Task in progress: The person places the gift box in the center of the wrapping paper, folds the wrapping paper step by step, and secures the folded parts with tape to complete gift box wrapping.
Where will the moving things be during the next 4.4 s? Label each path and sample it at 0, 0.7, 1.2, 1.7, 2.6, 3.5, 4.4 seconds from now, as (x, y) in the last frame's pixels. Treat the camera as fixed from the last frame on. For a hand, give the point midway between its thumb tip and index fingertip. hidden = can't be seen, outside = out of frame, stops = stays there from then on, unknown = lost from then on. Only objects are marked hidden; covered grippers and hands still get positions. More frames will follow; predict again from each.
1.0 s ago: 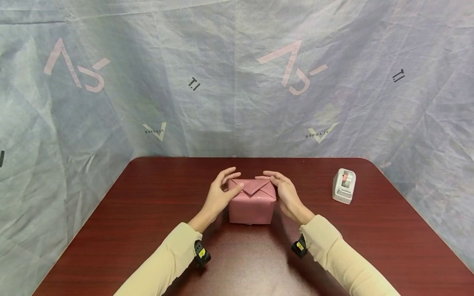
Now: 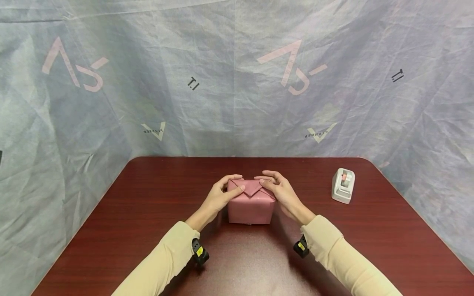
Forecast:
right hand: (262, 177) (279, 173) (323, 174) (351, 185) (347, 192) (348, 192) (353, 189)

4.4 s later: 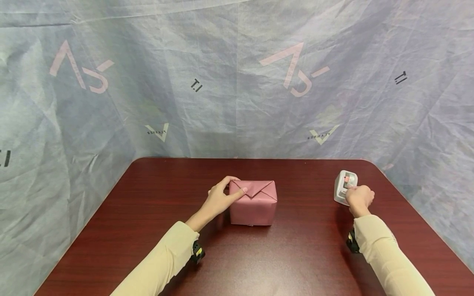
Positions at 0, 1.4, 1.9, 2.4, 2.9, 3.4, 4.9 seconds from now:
right hand: (355, 192) (351, 192) (351, 197) (350, 199) (356, 197) (356, 197) (312, 175)

